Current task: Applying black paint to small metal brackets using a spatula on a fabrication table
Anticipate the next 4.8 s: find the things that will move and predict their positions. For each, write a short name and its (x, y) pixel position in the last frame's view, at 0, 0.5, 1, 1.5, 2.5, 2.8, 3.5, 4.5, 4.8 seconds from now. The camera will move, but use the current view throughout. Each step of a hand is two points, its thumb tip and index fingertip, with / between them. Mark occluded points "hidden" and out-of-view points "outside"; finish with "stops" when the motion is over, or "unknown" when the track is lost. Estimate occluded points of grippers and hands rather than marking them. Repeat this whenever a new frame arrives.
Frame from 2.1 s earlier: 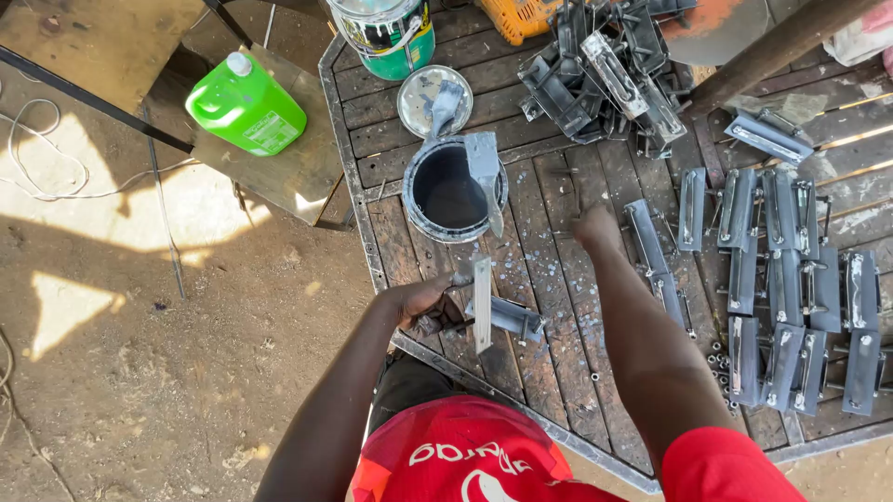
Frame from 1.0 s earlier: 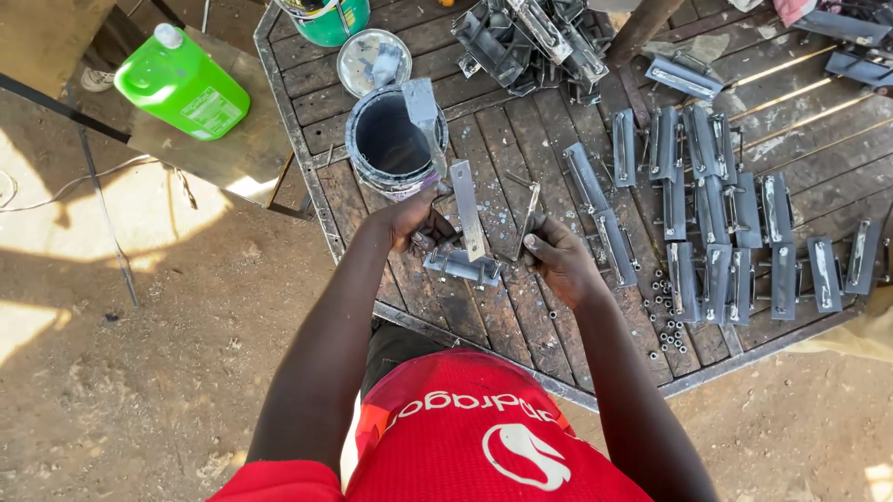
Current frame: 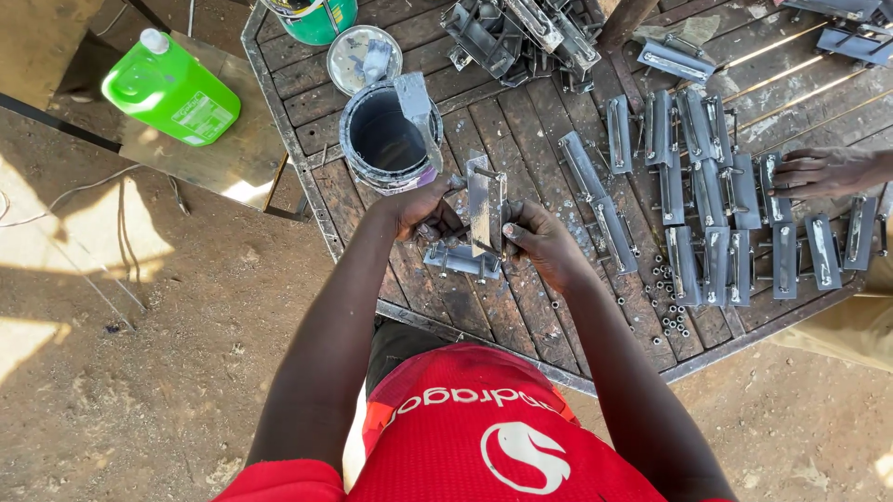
grey metal angle bracket: (479, 205) (486, 214) (511, 244) (545, 198) (545, 171) stops
narrow metal strip with bolts: (497, 212) (492, 214) (514, 241) (545, 194) hidden hidden hidden hidden hidden
grey metal bracket with two bolts: (462, 259) (462, 259) (480, 257) (467, 263) (453, 264) (452, 261) (448, 240) (429, 242) (402, 240)
left hand: (459, 170)/(454, 221) (466, 180)/(461, 228) (493, 213)/(494, 264) (449, 224)/(454, 243) (433, 271)/(439, 276) (445, 283)/(448, 269) (436, 228)/(448, 231) (407, 221)/(423, 223) (373, 216)/(388, 217)
right hand: (504, 228)/(500, 221) (496, 228)/(514, 192) (507, 258)/(525, 233) (541, 226)/(560, 210) (466, 258)/(473, 236) (466, 276)/(474, 248) (451, 255)/(465, 226) (458, 131)/(468, 129) (415, 154)/(437, 132)

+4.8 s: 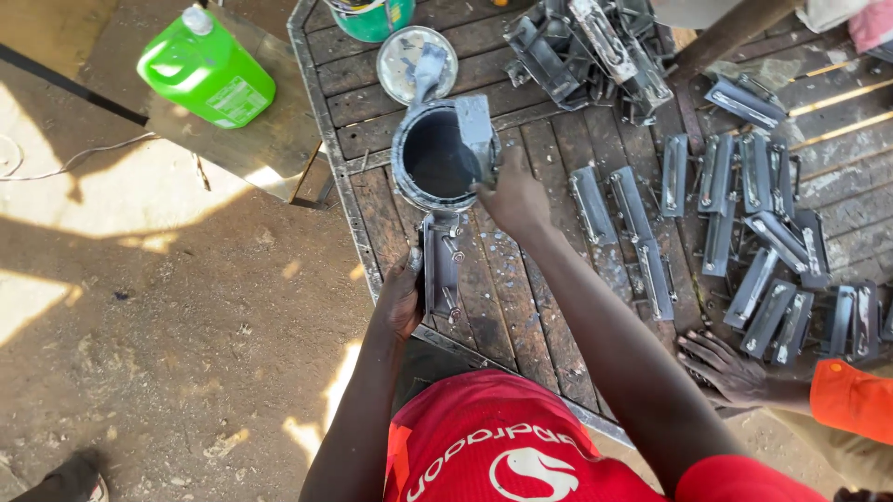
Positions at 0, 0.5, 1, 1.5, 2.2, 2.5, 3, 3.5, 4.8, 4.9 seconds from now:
grey metal bracket with two bolts: (441, 265) (439, 250) (455, 251) (461, 259) (452, 268) (456, 269) (422, 259) (371, 254) (418, 248) (420, 247)
paint-covered spatula-like brush: (479, 139) (575, 138) (524, 179) (555, 178) (523, 174) (529, 173) (515, 132) (445, 139) (502, 151) (500, 157)
left hand: (422, 247)/(436, 248) (431, 238)/(447, 245) (444, 223)/(453, 231) (455, 234)/(465, 242) (447, 247)/(459, 258) (452, 246)/(464, 255) (404, 240)/(428, 243) (356, 237)/(374, 235) (407, 232)/(424, 235) (412, 228)/(428, 232)
right hand: (476, 191)/(501, 168) (625, 93)/(622, 98) (547, 159)/(552, 157) (594, 159)/(595, 161) (575, 158)/(571, 151) (588, 153)/(580, 147) (533, 137)/(530, 132) (434, 146)/(438, 140) (546, 144)/(545, 150) (542, 148)/(538, 155)

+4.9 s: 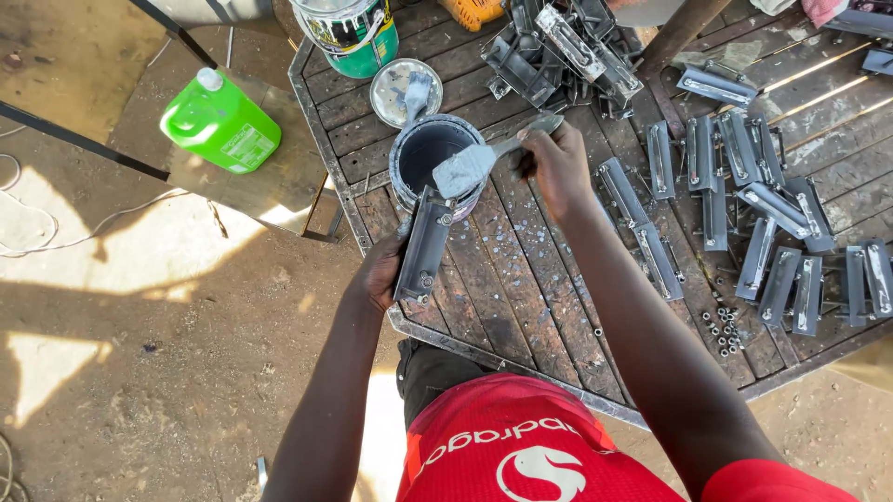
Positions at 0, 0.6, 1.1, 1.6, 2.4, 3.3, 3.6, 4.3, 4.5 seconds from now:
grey metal bracket with two bolts: (424, 245) (439, 240) (437, 231) (427, 224) (429, 211) (429, 202) (447, 200) (454, 203) (457, 203)
paint-covered spatula-like brush: (488, 155) (502, 157) (516, 145) (504, 139) (525, 108) (550, 92) (568, 93) (538, 141) (539, 151)
left hand: (415, 228)/(430, 231) (429, 225)/(442, 224) (428, 214)/(440, 224) (428, 201)/(446, 214) (421, 196)/(427, 191) (418, 183)/(437, 190) (443, 203)/(425, 200) (449, 236)/(440, 198) (451, 233)/(445, 196)
right hand: (521, 135)/(519, 143) (531, 143)/(528, 148) (548, 117)/(541, 126) (527, 107)/(524, 125) (564, 85)/(561, 87) (590, 81)/(584, 77) (612, 76)/(609, 77) (576, 111)/(566, 119) (574, 120)/(571, 132)

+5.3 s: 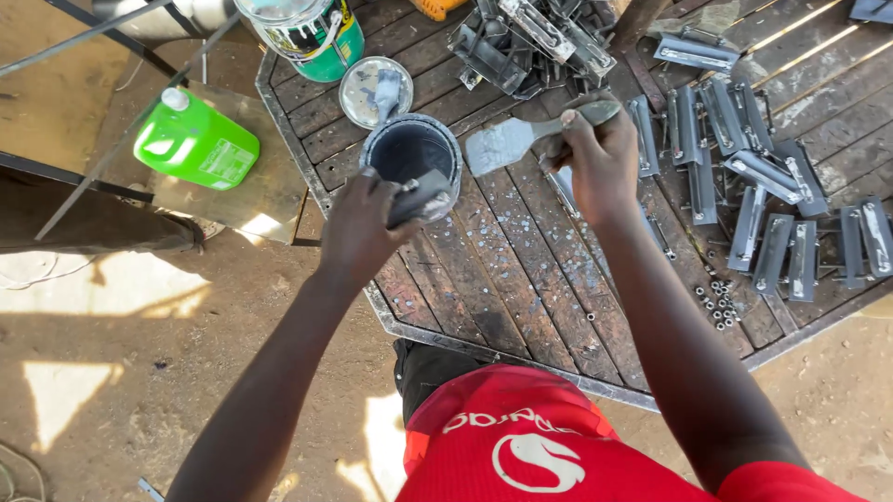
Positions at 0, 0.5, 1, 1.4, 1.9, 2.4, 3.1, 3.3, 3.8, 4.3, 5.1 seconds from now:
grey metal bracket with two bolts: (416, 199) (416, 196) (398, 219) (407, 281) (422, 283) (471, 267) (533, 274) (549, 274) (607, 245) (596, 253) (596, 253)
paint-covered spatula-like brush: (530, 134) (526, 175) (520, 145) (438, 138) stops
white-patched metal bracket with bolts: (537, 28) (537, 28) (537, 28) (537, 28) (537, 28) (537, 28) (537, 28) (537, 28) (537, 28) (537, 28) (560, 60)
left hand: (417, 231)/(395, 190) (425, 215)/(395, 195) (406, 215)/(379, 213) (391, 258)/(400, 272) (413, 263)/(418, 274) (484, 266)/(471, 282) (542, 276)/(530, 291) (565, 277)/(548, 287) (553, 273)/(553, 283) (484, 278)/(494, 287) (471, 241)/(481, 247)
right hand: (568, 112)/(561, 118) (556, 160)/(550, 162) (536, 163)/(533, 146) (465, 185)/(446, 160) (485, 229)/(482, 189) (489, 309)/(493, 283) (541, 307)/(556, 280) (553, 307)/(570, 280) (606, 273)/(628, 255) (576, 193)/(590, 173) (554, 100)/(561, 80)

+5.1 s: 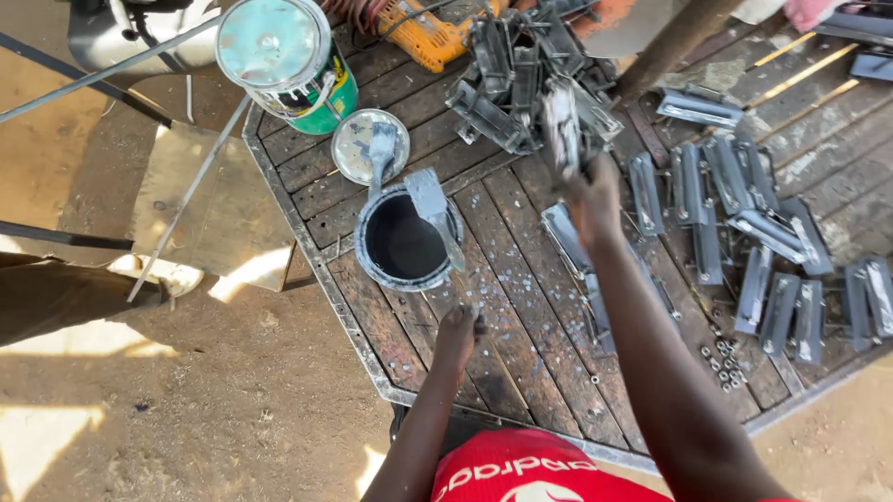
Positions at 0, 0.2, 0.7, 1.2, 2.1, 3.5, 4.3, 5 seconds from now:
white-patched metal bracket with bolts: (564, 128) (526, 267) (491, 355) (458, 357) (468, 373) (432, 375) (427, 362) (427, 356)
left hand: (471, 307)/(480, 310) (491, 290)/(494, 283) (490, 340)/(449, 328) (424, 362)/(417, 340) (471, 382)/(444, 334) (433, 376)/(410, 328) (431, 357)/(421, 330) (427, 331)/(431, 331)
right hand: (559, 175)/(566, 153) (530, 295)/(532, 276) (486, 400)/(493, 387) (459, 388)/(454, 377) (509, 352)/(499, 350) (470, 356)/(463, 359) (453, 358)/(458, 341) (472, 338)/(458, 330)

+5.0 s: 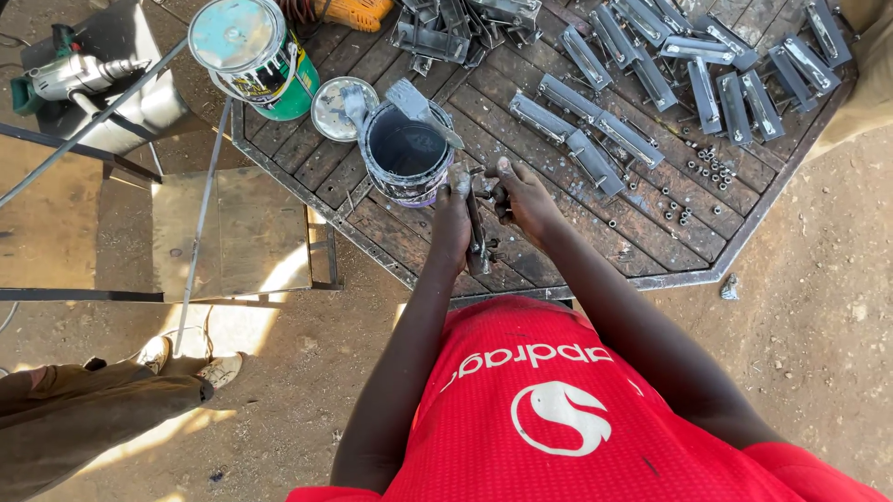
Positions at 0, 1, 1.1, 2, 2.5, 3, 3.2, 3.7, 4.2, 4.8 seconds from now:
right hand: (503, 160)/(489, 174) (496, 175)/(494, 179) (492, 180)/(489, 193) (501, 177)/(500, 177) (506, 180)/(502, 190) (506, 183)/(503, 173) (507, 179)/(505, 179) (509, 167)/(498, 168) (511, 179)/(504, 175) (512, 171)/(508, 172)

